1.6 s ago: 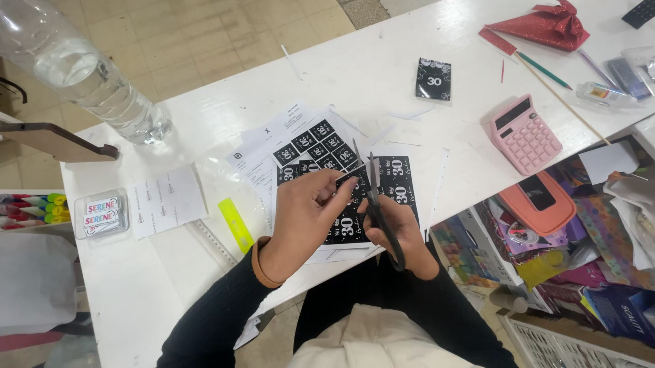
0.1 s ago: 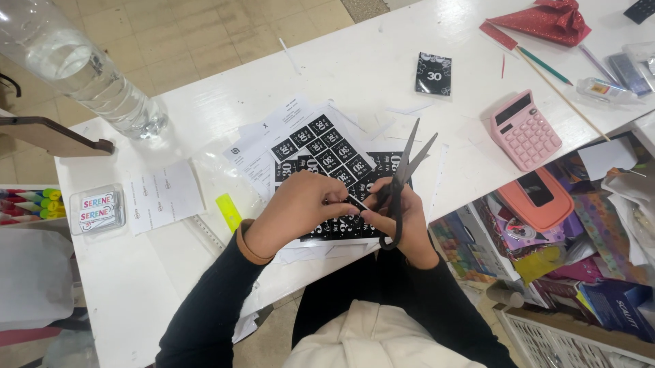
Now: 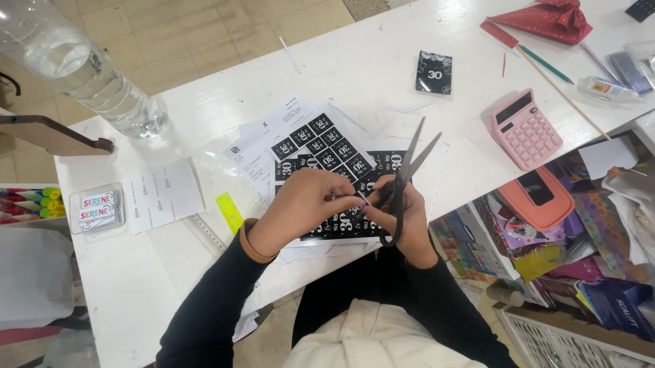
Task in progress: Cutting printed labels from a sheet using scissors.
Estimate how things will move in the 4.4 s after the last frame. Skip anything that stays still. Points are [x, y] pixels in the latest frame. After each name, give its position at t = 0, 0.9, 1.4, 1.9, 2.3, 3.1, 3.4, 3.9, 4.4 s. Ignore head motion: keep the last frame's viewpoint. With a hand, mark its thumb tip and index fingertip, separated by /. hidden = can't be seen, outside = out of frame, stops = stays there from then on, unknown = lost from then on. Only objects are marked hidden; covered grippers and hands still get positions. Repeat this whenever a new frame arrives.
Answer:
black-handled scissors: [401, 181] [371, 204] [374, 205] [373, 204] [373, 201] [377, 197] [409, 173] [446, 148] [454, 148]
small black 30 label: [359, 199] [344, 162] [356, 168] [353, 169] [352, 169] [344, 175] [367, 185] [417, 159] [437, 154]
partly cut sheet of black 30 labels: [324, 149] [324, 149] [324, 149] [324, 149] [324, 149] [324, 149] [324, 149] [324, 149] [311, 131]
left hand: [358, 198]/[354, 197] [338, 167]/[335, 172] [352, 173]/[350, 177] [352, 175]/[350, 180] [352, 176]/[348, 181] [350, 177]/[347, 186] [358, 188]/[351, 190] [326, 180]/[323, 172] [328, 186]/[318, 165]
right hand: [363, 209]/[377, 186] [364, 235]/[356, 211] [367, 232]/[358, 213] [366, 230]/[358, 213] [359, 225]/[360, 214] [361, 219]/[363, 215] [371, 206]/[385, 186] [412, 173]/[428, 163] [428, 161]/[441, 159]

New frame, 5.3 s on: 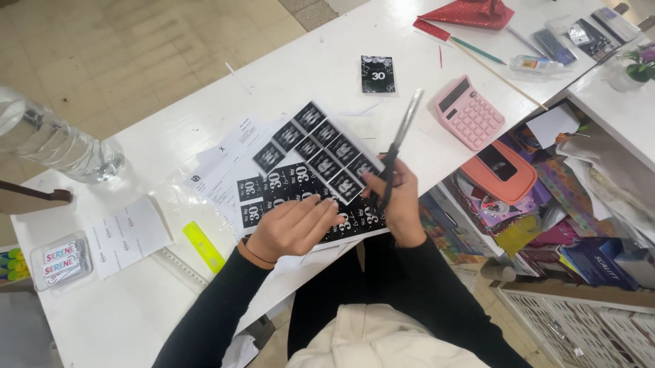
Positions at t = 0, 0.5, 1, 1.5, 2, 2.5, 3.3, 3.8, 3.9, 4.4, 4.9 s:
black-handled scissors: [393, 151] [440, 142] [391, 179] [409, 166] [347, 209] [353, 208] [357, 205] [354, 204] [353, 202] [370, 191] [369, 189]
partly cut sheet of black 30 labels: [319, 149] [352, 172] [332, 153] [325, 152] [262, 126] [291, 144] [296, 143] [294, 144] [293, 143] [275, 156] [264, 159]
small black 30 label with white margin: hidden hidden hidden hidden hidden [359, 161] [362, 163] [356, 163] [348, 169] [317, 194] [318, 189]
left hand: [340, 212]/[336, 206] [316, 180]/[314, 195] [322, 182]/[331, 202] [322, 183]/[315, 211] [290, 158]/[305, 197] [311, 175]/[319, 211] [318, 178]/[321, 219] [317, 180]/[322, 221] [316, 175]/[322, 218] [260, 173]/[240, 184] [324, 199]/[312, 177]
right hand: [362, 173]/[373, 157] [403, 161]/[418, 146] [351, 197]/[367, 181] [374, 187]/[385, 173] [344, 236]/[337, 225] [345, 231]/[340, 219] [344, 228]/[344, 217] [342, 225]/[346, 223] [341, 223]/[346, 224] [361, 202]/[362, 209] [360, 203]/[361, 207]

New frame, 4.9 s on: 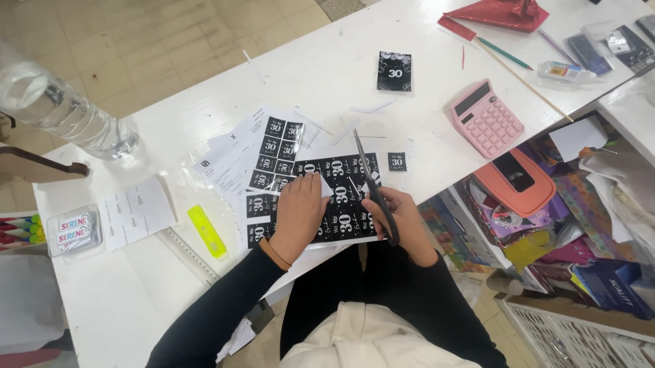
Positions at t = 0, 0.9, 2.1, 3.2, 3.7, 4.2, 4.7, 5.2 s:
black-handled scissors: [372, 188] [379, 191] [380, 192] [375, 193] [376, 187] [391, 160] [413, 171] [403, 170]
small black 30 label with white margin: [321, 186] [315, 192] [314, 195] hidden [302, 181] [343, 203] [350, 203] [346, 197]
left hand: [328, 197]/[317, 174] [323, 207]/[314, 178] [317, 204]/[318, 184] [305, 196]/[310, 185] [288, 177]/[293, 149] [324, 197]/[332, 168] [343, 190]/[345, 163] [341, 196]/[346, 205]
right hand: [363, 201]/[364, 206] [369, 205]/[371, 206] [367, 207]/[373, 207] [365, 209]/[370, 207] [363, 205]/[365, 200] [362, 200]/[368, 179] [364, 202]/[380, 180] [358, 206]/[374, 182]

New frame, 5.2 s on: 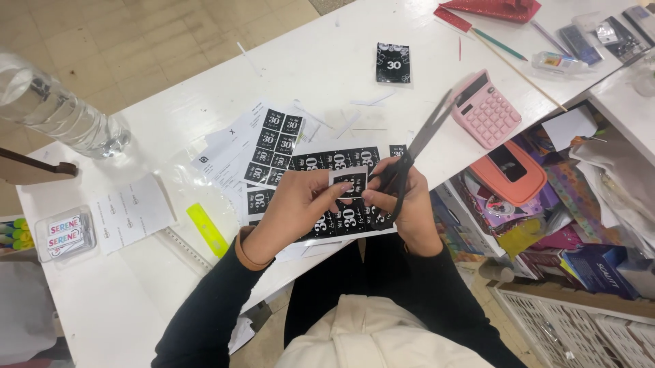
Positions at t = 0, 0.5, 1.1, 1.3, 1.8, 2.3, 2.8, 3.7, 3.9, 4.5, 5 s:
black-handled scissors: [407, 158] [367, 205] [370, 204] [369, 203] [370, 201] [373, 199] [371, 198] [370, 199] [378, 185] [425, 179] [373, 201]
small black 30 label with white margin: [349, 184] [329, 165] [344, 177] [344, 177] [345, 178] [349, 179] [348, 180] [348, 183] [349, 189] [371, 182] [335, 164]
left hand: [344, 183]/[348, 193] [331, 171]/[335, 183] [339, 185]/[336, 205] [339, 185]/[336, 205] [335, 184]/[333, 204] [341, 185]/[339, 204] [348, 184]/[347, 206] [346, 185]/[347, 206] [346, 189]/[339, 208] [364, 190]/[362, 191] [330, 172]/[331, 179]
right hand: [360, 194]/[376, 171] [357, 227]/[349, 205] [357, 229]/[352, 207] [357, 230]/[354, 208] [354, 226]/[355, 207] [356, 216]/[359, 207] [358, 216]/[360, 213] [358, 214]/[360, 220] [363, 205]/[365, 206] [379, 190]/[397, 178] [360, 223]/[360, 209]

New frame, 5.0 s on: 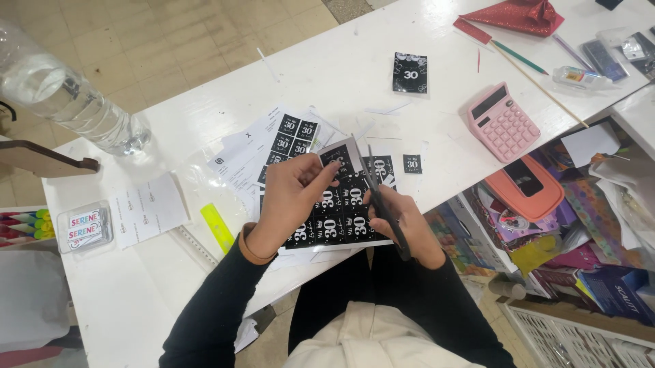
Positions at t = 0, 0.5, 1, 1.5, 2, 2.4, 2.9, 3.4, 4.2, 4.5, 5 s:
black-handled scissors: [377, 199] [370, 201] [370, 195] [372, 194] [377, 186] [387, 180] [422, 168] [407, 168] [364, 198] stops
small black 30 label with white margin: [339, 160] [347, 170] [349, 169] [353, 170] [352, 185] [352, 207] [363, 189] [360, 196] [335, 165] [339, 169] [346, 172]
left hand: [334, 169]/[334, 176] [343, 174]/[343, 187] [347, 176]/[342, 191] [351, 176]/[348, 191] [345, 185]/[341, 192] [345, 209]/[342, 213] [364, 192]/[359, 203] [356, 198]/[340, 209] [340, 165]/[337, 180] [345, 171]/[338, 190] [344, 176]/[342, 190]
right hand: [363, 221]/[363, 206] [362, 221]/[356, 209] [360, 218]/[358, 208] [359, 213]/[362, 209] [365, 204]/[362, 200] [352, 210]/[364, 185] [377, 191]/[392, 172] [371, 198]/[382, 175] [354, 220]/[348, 202] [357, 224]/[350, 206] [360, 222]/[353, 205]

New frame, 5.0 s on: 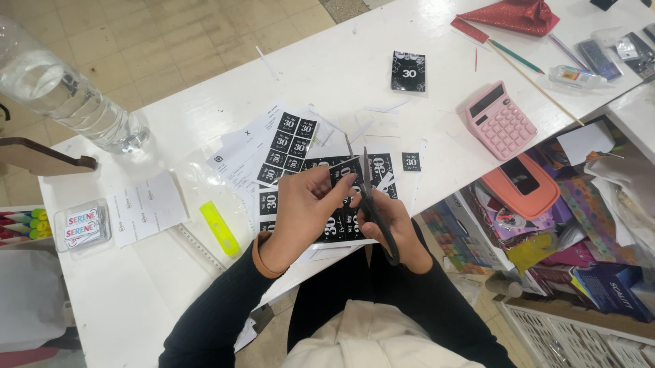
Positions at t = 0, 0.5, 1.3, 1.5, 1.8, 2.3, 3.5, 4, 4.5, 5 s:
black-handled scissors: [368, 200] [368, 200] [369, 197] [369, 196] [370, 195] [382, 184] [359, 190] [361, 187] [362, 182] [362, 180]
small black 30 label with white margin: [346, 174] [347, 174] [349, 176] [349, 176] [349, 175] [333, 151] [326, 156] [340, 164] stops
left hand: [344, 178]/[342, 193] [343, 179]/[343, 188] [346, 179]/[346, 187] [347, 179]/[347, 187] [348, 179]/[348, 186] [331, 159]/[335, 166] [329, 155]/[330, 170] [335, 167]/[338, 180] [347, 167]/[351, 178] [348, 167]/[352, 182]
right hand: [360, 224]/[353, 207] [360, 223]/[353, 206] [358, 218]/[357, 205] [358, 218]/[358, 207] [357, 216]/[358, 207] [372, 199]/[360, 186] [359, 214]/[344, 206] [358, 211]/[346, 198] [352, 206]/[349, 197] [352, 206]/[350, 198]

